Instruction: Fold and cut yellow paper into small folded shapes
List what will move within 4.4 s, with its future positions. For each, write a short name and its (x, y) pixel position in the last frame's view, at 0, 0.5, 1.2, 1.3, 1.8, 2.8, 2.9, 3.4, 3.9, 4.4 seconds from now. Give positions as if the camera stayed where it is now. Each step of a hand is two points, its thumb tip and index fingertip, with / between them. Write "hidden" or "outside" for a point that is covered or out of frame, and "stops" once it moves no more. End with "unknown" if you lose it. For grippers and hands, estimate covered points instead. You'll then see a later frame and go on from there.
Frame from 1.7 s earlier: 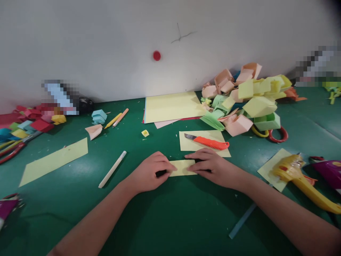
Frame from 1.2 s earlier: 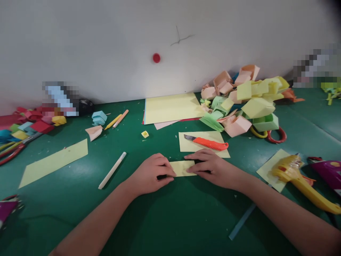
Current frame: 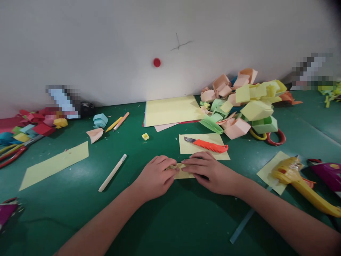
left hand: (174, 175)/(177, 175) (177, 181)/(179, 174) (173, 175)/(180, 174) (172, 174)/(180, 173) (172, 173)/(180, 173) (170, 173)/(179, 173) (169, 173)/(179, 173) (169, 174)/(177, 172) (158, 181)/(176, 172) (159, 185)/(175, 172)
right hand: (195, 174)/(182, 171) (197, 174)/(184, 174) (196, 175)/(183, 175) (196, 175)/(184, 175) (197, 174)/(184, 175) (197, 174)/(183, 173) (198, 175)/(183, 174) (197, 177)/(186, 175) (198, 175)/(188, 171) (199, 171)/(190, 168)

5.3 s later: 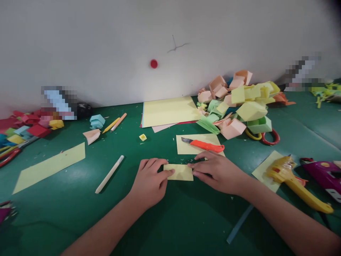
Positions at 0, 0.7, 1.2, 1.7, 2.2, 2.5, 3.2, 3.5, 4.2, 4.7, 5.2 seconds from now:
small folded yellow paper: (178, 172) (182, 177) (184, 187) (186, 179) (184, 174) (182, 173) (181, 172) (181, 172) (182, 171) stops
left hand: (164, 174)/(174, 172) (168, 176)/(177, 179) (171, 176)/(179, 176) (172, 178)/(179, 167) (170, 175)/(178, 165) (170, 171)/(175, 164) (168, 171)/(175, 171) (168, 170)/(175, 170) (171, 174)/(176, 172) (174, 176)/(175, 168) (172, 171)/(172, 173)
right hand: (196, 173)/(192, 176) (194, 175)/(187, 174) (188, 181)/(187, 182) (190, 172)/(191, 176) (190, 180)/(181, 168) (190, 183)/(179, 173) (191, 180)/(180, 175) (190, 179)/(180, 175) (192, 175)/(182, 176) (192, 179)/(182, 171) (190, 179)/(185, 172)

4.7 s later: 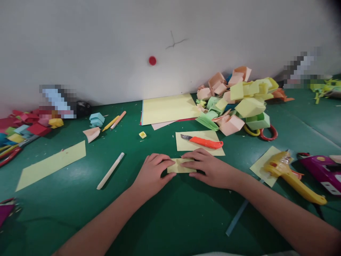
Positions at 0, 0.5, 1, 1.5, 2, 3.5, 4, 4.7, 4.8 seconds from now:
small folded yellow paper: (181, 166) (180, 165) (180, 173) stops
left hand: (173, 172)/(174, 164) (172, 167)/(172, 169) (174, 171)/(176, 173) (172, 167)/(175, 164) (179, 183)/(183, 177) (178, 184)/(180, 181) (178, 184)/(183, 177) (167, 187)/(176, 190) (165, 188)/(173, 191)
right hand: (191, 175)/(181, 167) (189, 174)/(184, 168) (190, 170)/(184, 170) (190, 165)/(189, 168) (190, 165)/(189, 168) (190, 186)/(185, 186) (201, 180)/(196, 184) stops

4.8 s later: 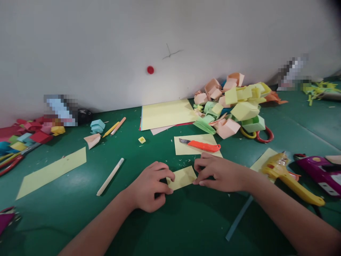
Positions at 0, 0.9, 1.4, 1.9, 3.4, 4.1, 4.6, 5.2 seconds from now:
small folded yellow paper: (182, 178) (183, 191) (181, 180) (184, 177) (179, 178) stops
left hand: (164, 193)/(172, 196) (177, 200)/(182, 182) (173, 191)/(182, 176) (174, 185)/(177, 181) (177, 187)/(179, 177) (175, 185)/(178, 179) (175, 186)/(177, 182) (175, 186)/(180, 181)
right hand: (200, 183)/(195, 187) (190, 178)/(183, 176) (194, 173)/(192, 177) (195, 170)/(192, 175) (187, 170)/(180, 171) (187, 169)/(181, 170) (187, 169)/(184, 171) (189, 169)/(188, 168)

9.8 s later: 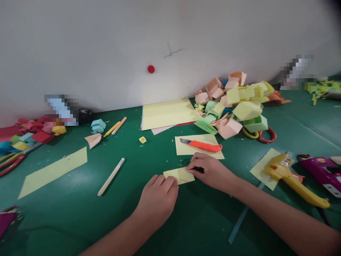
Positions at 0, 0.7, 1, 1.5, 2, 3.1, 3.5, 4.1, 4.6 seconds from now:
right hand: (191, 169)/(187, 172) (191, 170)/(187, 173) (191, 170)/(188, 173) (191, 170)/(189, 173) (191, 170)/(189, 172) (202, 200)/(190, 196) unknown

